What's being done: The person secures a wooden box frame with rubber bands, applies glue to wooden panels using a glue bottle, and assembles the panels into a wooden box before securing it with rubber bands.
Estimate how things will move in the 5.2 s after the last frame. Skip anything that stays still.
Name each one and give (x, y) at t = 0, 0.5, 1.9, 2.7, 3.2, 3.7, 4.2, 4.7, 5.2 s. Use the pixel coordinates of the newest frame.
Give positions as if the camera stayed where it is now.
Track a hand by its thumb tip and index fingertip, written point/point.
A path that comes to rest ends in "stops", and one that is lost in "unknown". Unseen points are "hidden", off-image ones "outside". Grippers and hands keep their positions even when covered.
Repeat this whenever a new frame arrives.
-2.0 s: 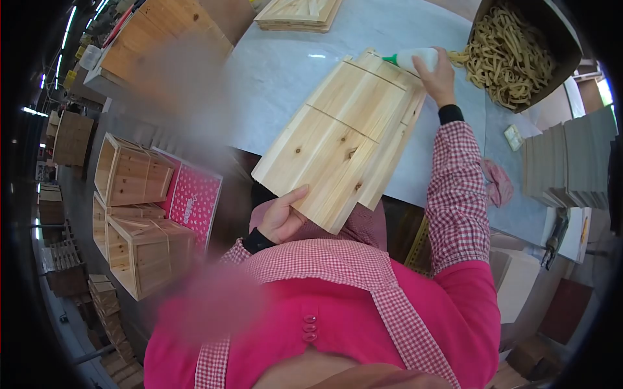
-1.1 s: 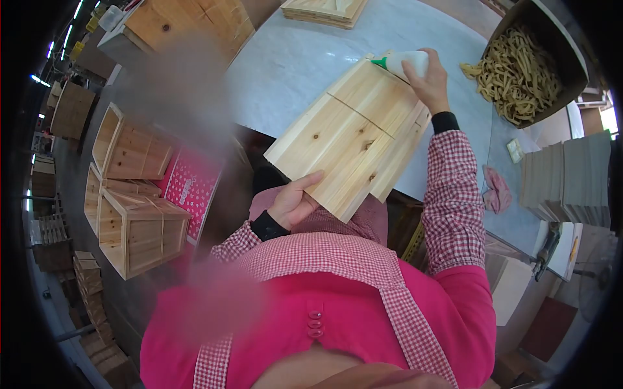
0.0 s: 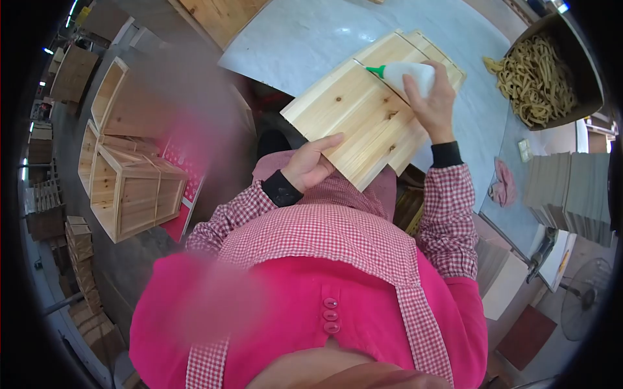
white glue bottle with green nozzle: (407, 77) (479, 144) (436, 170) (473, 168) (487, 168) (490, 160) (493, 150) (433, 76) (469, 114)
grooved wooden panel with dark knots: (362, 110) (378, 110) (380, 91) (421, 41) (510, 5) hidden hidden hidden hidden
grooved pale wooden panel: (414, 144) (414, 144) (414, 144) (414, 144) (414, 144) (414, 144) (414, 144) (414, 144) (395, 101)
left hand: (341, 136)/(343, 129) (339, 130)/(343, 123) (335, 99)/(341, 90) (360, 60)/(361, 47) outside outside (572, 44)/(573, 63) (330, 133)/(341, 143) (378, 129)/(385, 140)
right hand: (408, 78)/(425, 66) (485, 144)/(491, 143) (448, 165)/(458, 154) (485, 182)/(489, 164) (500, 182)/(498, 168) (503, 173)/(498, 163) (505, 159)/(504, 152) (439, 73)/(451, 73) (470, 115)/(484, 109)

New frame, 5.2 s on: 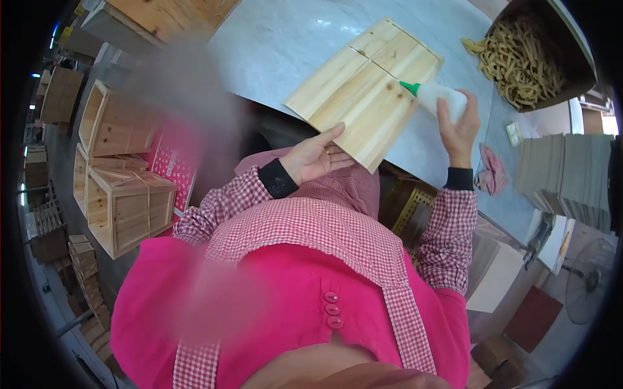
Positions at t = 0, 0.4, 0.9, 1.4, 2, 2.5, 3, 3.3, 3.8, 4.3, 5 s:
white glue bottle with green nozzle: (439, 99) (470, 125) (480, 79) (467, 111) (433, 162) (452, 137) (479, 76) (492, 96) (490, 116) stops
grooved pale wooden panel: (365, 92) (371, 84) (373, 81) (371, 82) (368, 84) (365, 83) (366, 81) (334, 74) (299, 59) stops
left hand: (340, 126)/(351, 135) (332, 112)/(346, 116) (336, 114)/(350, 115) unknown
right hand: (440, 100)/(456, 92) (478, 126)/(481, 127) (489, 78)/(489, 86) (476, 109)/(479, 113) (439, 167)/(456, 158) (455, 139)/(474, 133) (483, 76)/(497, 82) (503, 101)/(498, 103) (501, 128)/(490, 119) (504, 124)/(492, 115) (503, 124)/(492, 113)

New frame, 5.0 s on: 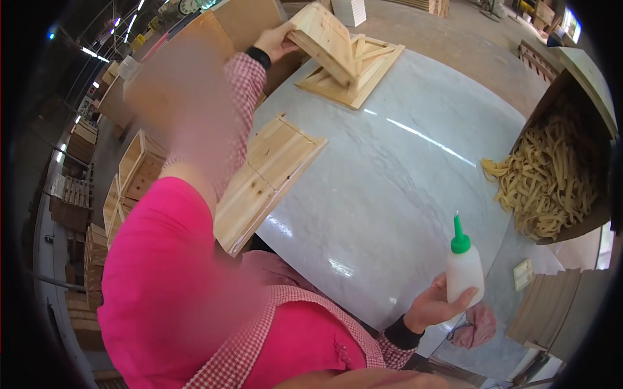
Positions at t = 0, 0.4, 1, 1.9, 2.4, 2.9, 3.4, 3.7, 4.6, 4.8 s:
white glue bottle with green nozzle: (464, 274) (460, 270) (475, 293) (448, 217) (431, 225) (426, 201) (460, 270) (369, 245) (451, 333) (477, 293)
grooved wooden panel with small knots: (331, 44) (338, 48) (375, 125) (315, 305) (301, 288) (301, 284) (301, 281) (294, 279) (310, 284) (318, 283)
striped grooved wooden panel: (319, 53) (349, 71) (363, 189) (301, 240) (372, 294) stops
left hand: (299, 26)/(302, 30) (320, 48)/(324, 51) (303, 143)/(316, 134) (284, 308)/(301, 306) (285, 294)/(301, 287) unknown
right hand: (477, 288)/(474, 266) (476, 284)/(473, 263) (486, 313)/(476, 286) (460, 217)/(462, 214) (440, 223)/(448, 221) (428, 201)/(453, 192) (461, 269)/(487, 263) (369, 248)/(395, 239) (458, 343)/(466, 332) (485, 303)/(488, 298)

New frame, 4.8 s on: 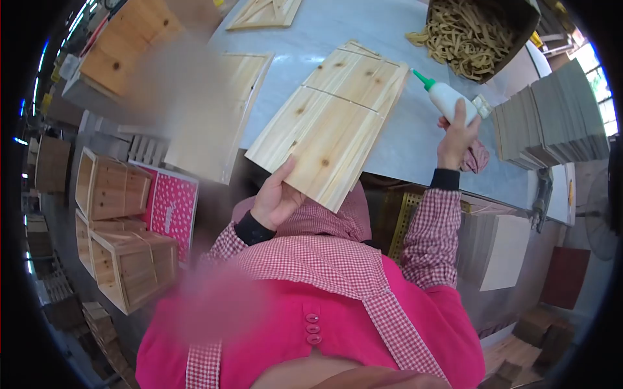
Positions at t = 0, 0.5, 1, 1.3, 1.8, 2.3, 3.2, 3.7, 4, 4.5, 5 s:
white glue bottle with green nozzle: (451, 101) (445, 96) (421, 147) (409, 166) (424, 127) (451, 70) (447, 105) (384, 46) (409, 57) (404, 86) (366, 93)
grooved wooden panel with small knots: (329, 124) (328, 119) (327, 114) (323, 108) (322, 107) (330, 111) (265, 11) (265, 19) stops
striped grooved wooden panel: (358, 48) (358, 48) (358, 48) (358, 48) (358, 48) (358, 48) (358, 48) (358, 48) (358, 48) (358, 48) (329, 132)
right hand: (462, 101)/(462, 106) (454, 91)/(455, 97) (434, 142)/(438, 136) (417, 164)/(433, 147) (430, 127)/(445, 116) (455, 67)/(471, 68) (466, 106)/(460, 105) (383, 42)/(399, 36) (409, 54)/(422, 46) (409, 82)/(418, 79) (366, 88)/(381, 75)

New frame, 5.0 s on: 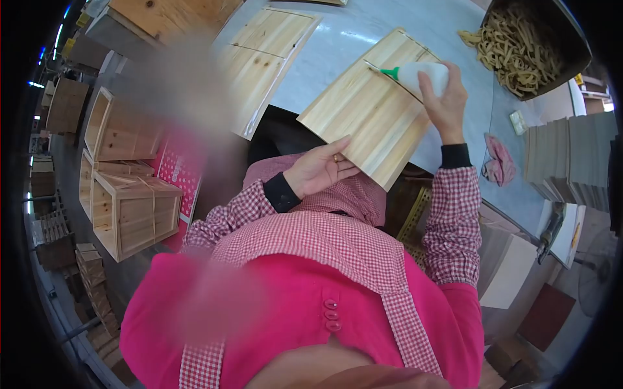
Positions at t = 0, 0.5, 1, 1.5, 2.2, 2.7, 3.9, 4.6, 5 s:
white glue bottle with green nozzle: (422, 78) (481, 143) (497, 95) (488, 120) (465, 161) (494, 99) (524, 149) (533, 159) (463, 169)
striped grooved wooden panel: (372, 107) (381, 106) (398, 97) (396, 94) (392, 89) (399, 84) (386, 88) stops
left hand: (345, 138)/(358, 142) (352, 133)/(369, 136) (345, 128)/(364, 128) unknown
right hand: (423, 74)/(440, 64) (488, 139)/(495, 140) (506, 93)/(505, 102) (497, 117)/(498, 121) (473, 160)/(488, 151) (497, 96)/(511, 99) (501, 152)/(515, 163) (529, 157)/(540, 174) (476, 177)/(486, 166)

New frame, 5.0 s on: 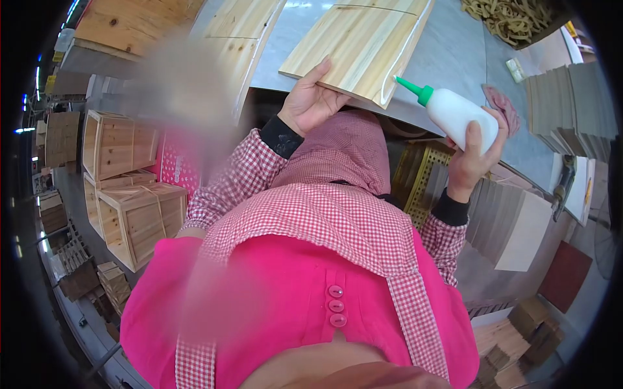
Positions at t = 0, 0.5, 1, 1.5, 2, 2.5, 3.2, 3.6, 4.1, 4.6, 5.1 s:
white glue bottle with green nozzle: (460, 118) (516, 108) (523, 73) (531, 85) (528, 101) stops
striped grooved wooden panel: (360, 44) (373, 31) (374, 28) (372, 27) (370, 28) outside outside outside (202, 6) (207, 30) (275, 13)
pink cloth rag: (502, 107) (502, 107) (502, 107) (502, 107) (502, 106) (493, 96) (497, 94) stops
left hand: (325, 60)/(346, 57) (325, 60)/(347, 56) (324, 63)/(346, 62) (320, 63)/(342, 62) (321, 64)/(344, 61) (294, 51)/(322, 40) (168, 76)/(185, 49) (188, 80)/(208, 55) (186, 79)/(199, 52) (222, 87)/(216, 68) (276, 80)/(272, 64)
right hand: (476, 124)/(485, 112) (524, 113)/(530, 119) (528, 79)/(532, 89) (535, 89)/(538, 100) (515, 108)/(525, 110) (504, 82)/(509, 82) unknown

